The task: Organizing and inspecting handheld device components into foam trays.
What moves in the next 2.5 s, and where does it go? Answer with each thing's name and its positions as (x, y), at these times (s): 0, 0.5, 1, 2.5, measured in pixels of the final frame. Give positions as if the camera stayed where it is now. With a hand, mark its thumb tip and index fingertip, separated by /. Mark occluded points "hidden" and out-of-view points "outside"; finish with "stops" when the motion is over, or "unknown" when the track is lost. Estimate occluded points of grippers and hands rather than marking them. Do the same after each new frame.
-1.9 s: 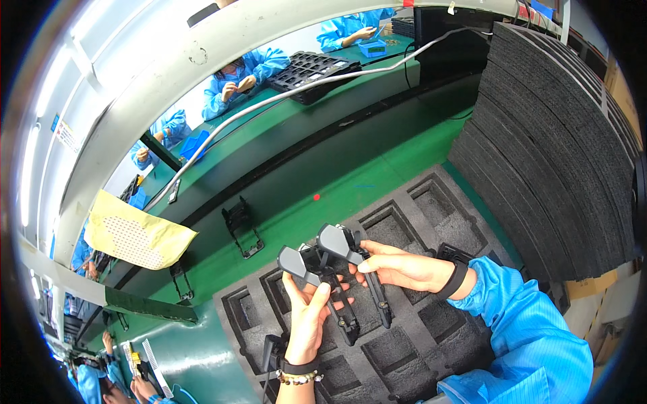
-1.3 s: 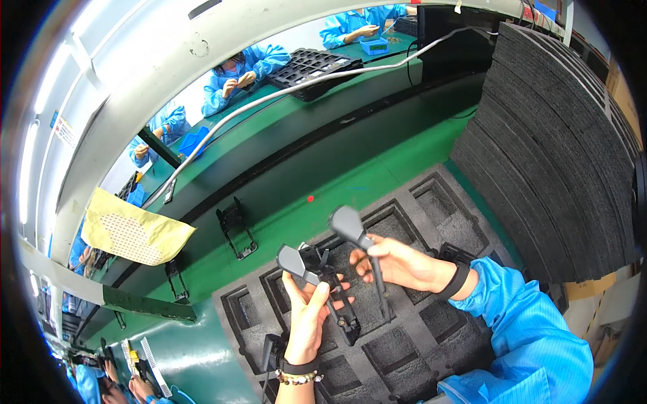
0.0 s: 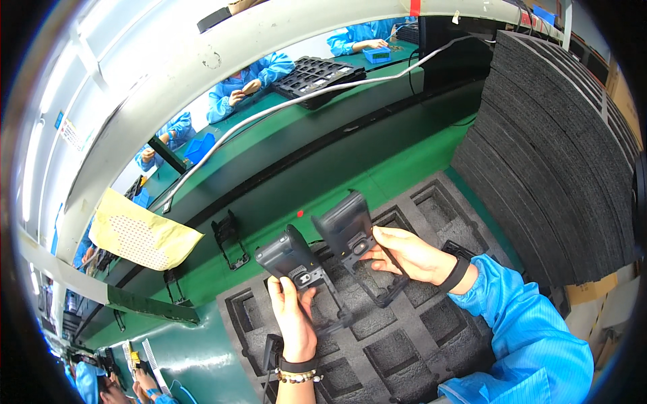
black handheld device housing: (302, 277) (302, 273) (314, 300) (282, 257)
black handheld device housing: (359, 245) (374, 233) (364, 265) (271, 212)
left hand: (286, 277)/(287, 267) (281, 282)/(282, 258) (337, 332)/(287, 268) (282, 271)/(276, 264)
right hand: (376, 229)/(355, 235) (380, 221)/(352, 240) (374, 311)/(344, 253) (288, 220)/(291, 215)

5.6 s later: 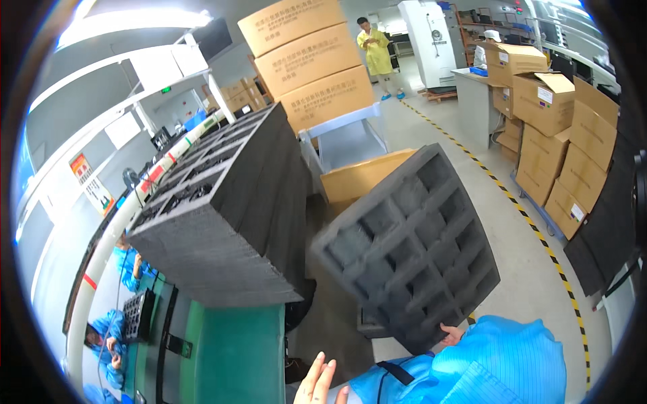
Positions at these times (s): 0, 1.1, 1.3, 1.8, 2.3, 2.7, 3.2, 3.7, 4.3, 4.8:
empty black foam tray: (412, 247) (406, 266) (401, 267) (398, 268) (397, 269) (396, 270) (362, 299) stops
black foam tray filled with housings: (207, 162) (207, 162) (207, 162) (207, 162) (207, 162) (207, 162) (207, 162) (199, 166) (181, 258) (253, 227)
left hand: (346, 389)/(332, 363) (358, 394)/(356, 387) (359, 393)/(357, 387) (360, 392)/(357, 384) (361, 392)/(357, 384) (360, 391)/(357, 384) (359, 392)/(357, 385) (357, 389)/(353, 381) outside/(262, 394) (179, 380)/(183, 340)
right hand: (438, 325)/(435, 327) (403, 311)/(400, 320) (399, 312)/(396, 320) (392, 310)/(389, 318) (395, 310)/(392, 317) (394, 310)/(392, 316) (349, 265)/(348, 259) (207, 213)/(203, 189) outside (416, 136)/(407, 114)

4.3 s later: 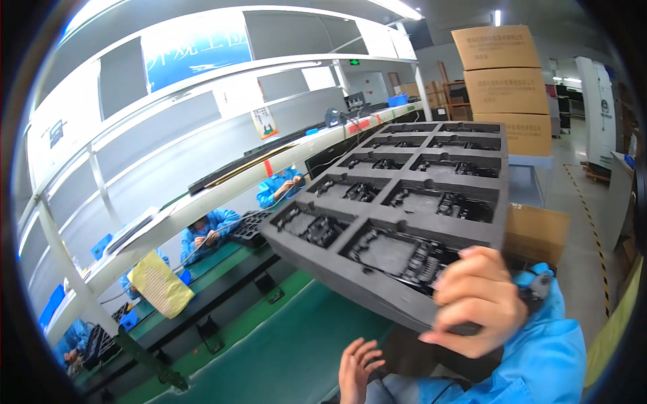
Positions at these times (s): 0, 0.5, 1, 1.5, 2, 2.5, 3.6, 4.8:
black foam tray filled with housings: (404, 192) (434, 208) (429, 213) (351, 323) (301, 362) (302, 355) (302, 355) (312, 353)
left hand: (353, 357)/(362, 339) (316, 286)/(344, 257) (309, 314)/(348, 282) outside outside unknown
right hand: (428, 329)/(447, 319) (578, 189)/(576, 172) (561, 173)/(547, 156) (478, 204)/(449, 181) (349, 263)/(333, 251) (319, 239)/(306, 231) (289, 371)/(265, 365) (344, 278)/(330, 262)

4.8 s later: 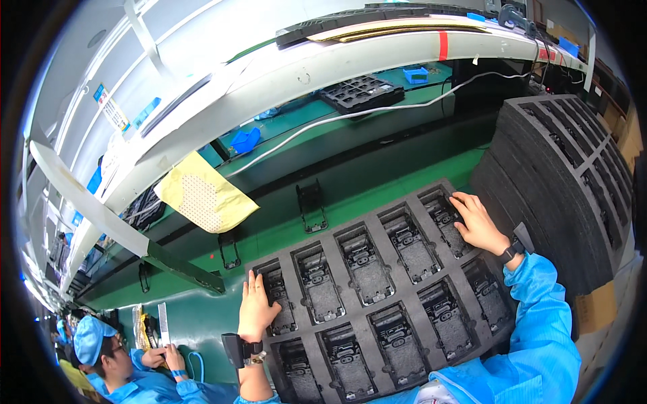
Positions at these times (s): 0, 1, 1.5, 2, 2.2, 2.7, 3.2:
black foam tray filled with housings: (382, 301) (374, 313) stops
black handheld device housing: (278, 301) (285, 294) (309, 256) (348, 254) (347, 255) (353, 257) (353, 257)
black handheld device housing: (446, 220) (452, 216) (424, 195) (371, 224) (371, 224) (379, 224) (377, 221)
left hand: (275, 302)/(259, 274) (273, 289)/(274, 276) (299, 252)/(288, 220) (339, 258)/(331, 228) (343, 267)/(327, 229) outside unknown
right hand: (458, 225)/(454, 197) (468, 208)/(457, 188) (434, 192)/(418, 169) (375, 226)/(362, 215) (379, 228)/(365, 219) (386, 228)/(376, 217) (387, 229)/(376, 217)

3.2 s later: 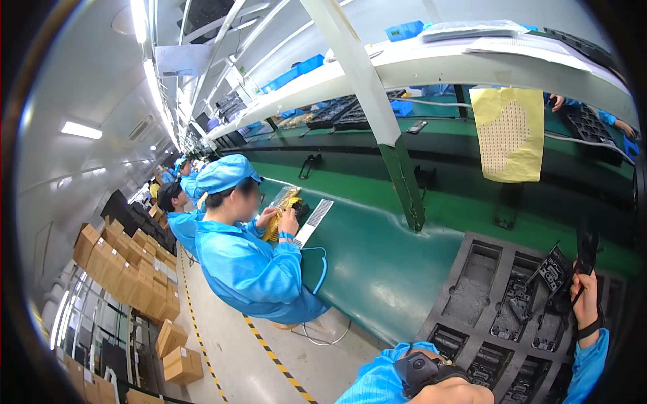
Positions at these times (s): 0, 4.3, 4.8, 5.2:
right hand: (579, 276)/(578, 260) (578, 278)/(579, 266) (580, 287)/(580, 279) (587, 259)/(585, 251)

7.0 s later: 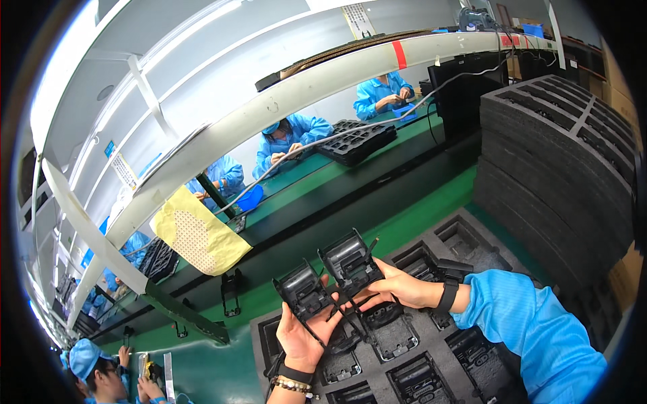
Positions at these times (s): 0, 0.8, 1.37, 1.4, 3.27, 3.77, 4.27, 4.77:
black handheld device housing: (357, 275) (367, 273) (368, 269) (369, 269) (369, 265) (370, 265) (369, 267) hidden
left hand: (282, 299)/(309, 277) (293, 295)/(320, 275) (293, 294)/(323, 275) (293, 293)/(324, 275) (299, 290)/(330, 277) stops
right hand: (365, 284)/(352, 255) (376, 280)/(358, 257) (379, 274)/(361, 257) stops

